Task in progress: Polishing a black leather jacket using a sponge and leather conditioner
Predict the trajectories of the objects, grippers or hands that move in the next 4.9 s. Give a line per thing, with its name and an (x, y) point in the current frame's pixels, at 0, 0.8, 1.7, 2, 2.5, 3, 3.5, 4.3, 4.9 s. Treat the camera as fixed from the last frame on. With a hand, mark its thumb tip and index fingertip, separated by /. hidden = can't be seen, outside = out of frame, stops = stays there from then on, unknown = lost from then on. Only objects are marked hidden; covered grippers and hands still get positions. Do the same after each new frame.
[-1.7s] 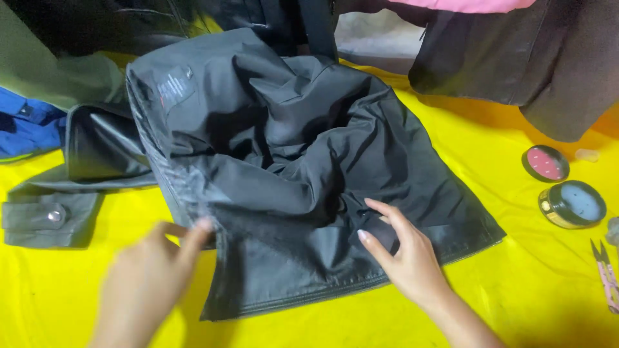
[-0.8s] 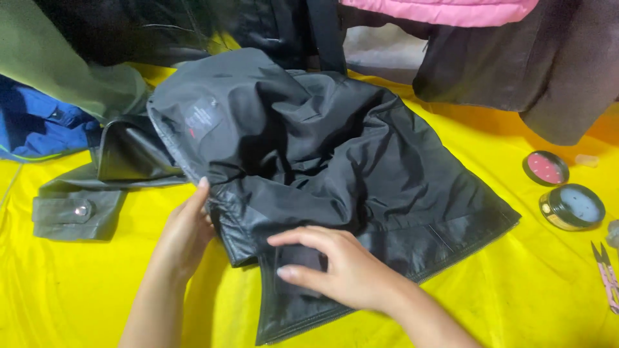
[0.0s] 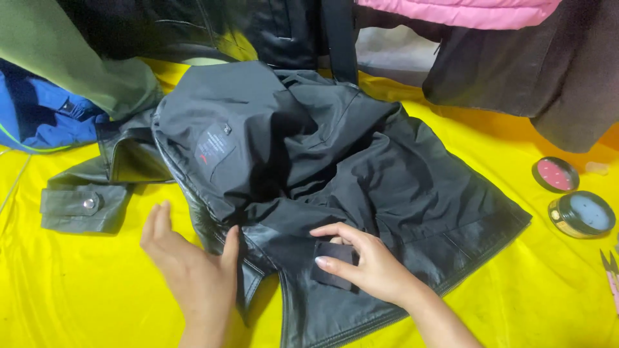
dark polishing sponge: (334, 264) (310, 250) (301, 265) (299, 264) (307, 255) (296, 258) (298, 259) (279, 239) (291, 251)
left hand: (232, 228)/(166, 207) (251, 255)/(243, 230) (212, 228)/(183, 213) (231, 230)/(229, 213) (280, 259)/(276, 230) (277, 263)/(271, 218) (278, 266)/(267, 216) (278, 265)/(267, 215) (282, 267)/(269, 214)
right hand: (321, 258)/(311, 235) (295, 254)/(299, 238) (289, 273)/(278, 239) (292, 271)/(278, 238) (296, 262)/(299, 247) (290, 264)/(288, 253) (286, 263)/(287, 257) (274, 244)/(269, 233) (285, 260)/(281, 251)

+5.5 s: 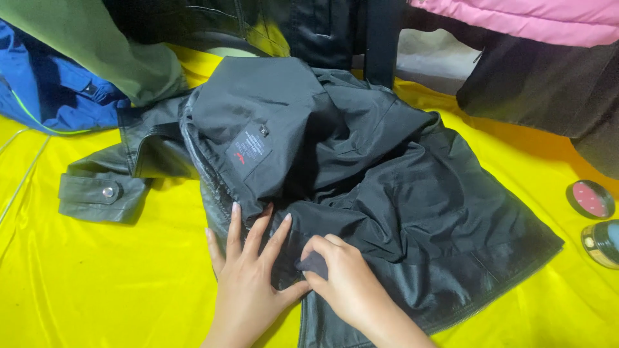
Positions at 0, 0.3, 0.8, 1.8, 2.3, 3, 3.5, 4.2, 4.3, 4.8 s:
dark polishing sponge: (313, 265) (298, 254) (301, 247) (304, 264) (317, 249) (361, 250) (365, 252) (364, 252) (363, 255) (315, 248)
left hand: (313, 282)/(291, 220) (309, 276)/(291, 219) (310, 278)/(291, 221) (305, 280)/(291, 220) (313, 281)/(291, 218) (214, 235)/(190, 228) (251, 230)/(262, 221) (239, 225)/(240, 205) (241, 228)/(242, 214) (247, 241)/(267, 233)
right hand: (308, 275)/(305, 262) (291, 260)/(287, 248) (294, 251)/(291, 238) (301, 274)/(294, 260) (309, 254)/(308, 242) (348, 247)/(352, 236) (355, 248)/(357, 236) (354, 248)/(356, 233) (354, 251)/(355, 239) (303, 253)/(301, 234)

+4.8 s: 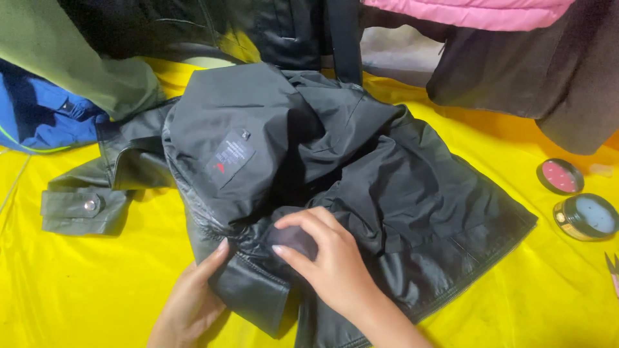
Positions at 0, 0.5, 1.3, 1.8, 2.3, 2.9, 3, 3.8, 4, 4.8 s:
dark polishing sponge: (292, 242) (273, 232) (279, 240) (271, 234) (264, 237) (335, 262) (336, 261) (339, 262) (339, 263) (273, 246)
left hand: (228, 242)/(249, 233) (223, 239)/(248, 229) (222, 241)/(244, 235) (220, 246)/(239, 238) (222, 255)/(241, 253) (238, 246)/(233, 230) (242, 249)/(231, 226) (231, 219)/(233, 214) (221, 221)/(227, 218) (217, 224)/(226, 219)
right hand: (280, 248)/(277, 230) (262, 235)/(260, 221) (277, 249)/(269, 237) (265, 240)/(260, 229) (260, 242)/(254, 232) (322, 266)/(328, 238) (322, 266)/(329, 235) (324, 266)/(330, 239) (324, 265)/(331, 239) (270, 275)/(261, 241)

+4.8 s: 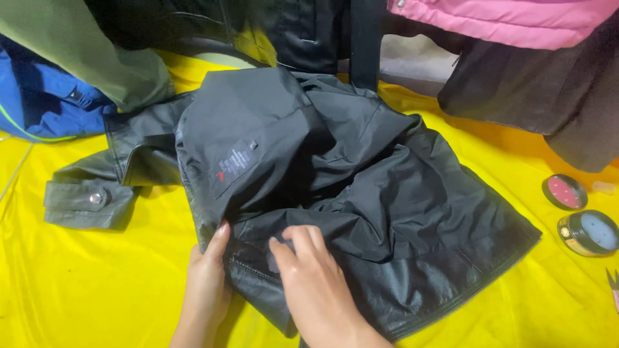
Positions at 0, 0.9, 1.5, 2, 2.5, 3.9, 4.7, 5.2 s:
dark polishing sponge: (281, 249) (244, 234) (257, 238) (257, 239) (247, 238) (273, 253) (344, 250) (253, 240)
left hand: (226, 224)/(234, 219) (230, 221)/(237, 216) (230, 218)/(236, 217) (232, 222)/(242, 217) (231, 220)/(239, 212) (234, 223)/(243, 217) stops
right hand: (277, 279)/(269, 243) (242, 240)/(240, 229) (255, 247)/(252, 232) (256, 247)/(252, 235) (255, 247)/(241, 227) (274, 267)/(265, 248) (324, 258)/(339, 222) (254, 251)/(243, 231)

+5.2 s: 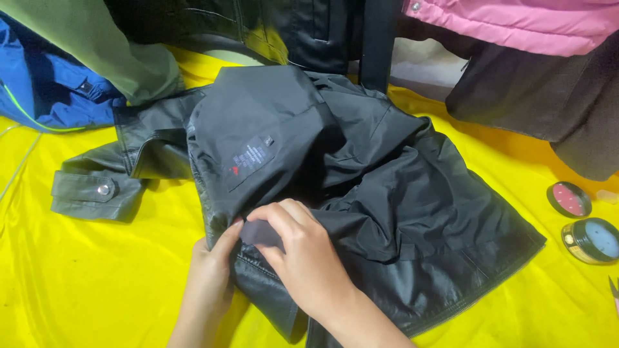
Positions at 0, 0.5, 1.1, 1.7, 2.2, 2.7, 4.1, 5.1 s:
black leather jacket: (332, 201) (333, 198) (330, 199) (332, 199) (330, 199) (340, 199) (328, 177) (328, 177)
dark polishing sponge: (261, 235) (276, 241) (290, 241) (272, 231) (347, 258) (381, 276) (323, 240) (319, 267)
left hand: (242, 219)/(250, 217) (242, 220)/(250, 218) (236, 219)/(242, 214) (238, 220)/(247, 214) (245, 224)/(251, 217) (241, 249)/(231, 221) (286, 229)/(301, 208) (287, 228)/(301, 208)
right hand: (261, 245)/(251, 225) (275, 258)/(265, 235) (290, 254)/(281, 236) (273, 246)/(264, 226) (339, 267)/(337, 247) (372, 276)/(376, 257) (315, 244)/(311, 232) (308, 275)/(304, 263)

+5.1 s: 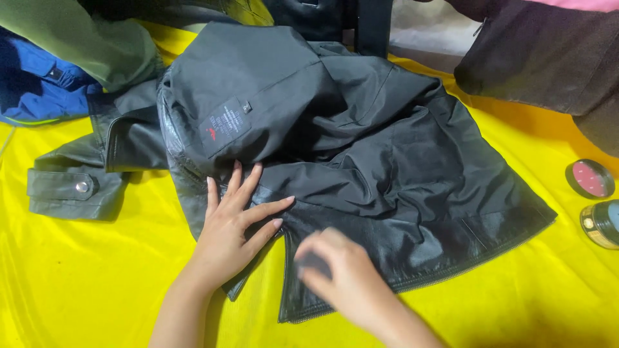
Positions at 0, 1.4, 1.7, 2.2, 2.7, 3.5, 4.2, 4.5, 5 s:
dark polishing sponge: (313, 265) (326, 251) (310, 240) (306, 247) (343, 237) (332, 246) (303, 256) (307, 244) (302, 249)
left hand: (278, 223)/(293, 201) (301, 279)/(299, 202) (297, 290)/(295, 197) (298, 290)/(296, 197) (255, 203)/(248, 180) (208, 196)/(148, 170) (302, 283)/(282, 220) stops
right hand: (302, 273)/(297, 261) (309, 272)/(315, 232) (303, 251)/(300, 225) (306, 250)/(297, 241) (324, 247)/(338, 221) (315, 257)/(331, 225) (296, 262)/(296, 247) (295, 248)/(299, 236) (294, 260)/(295, 233)

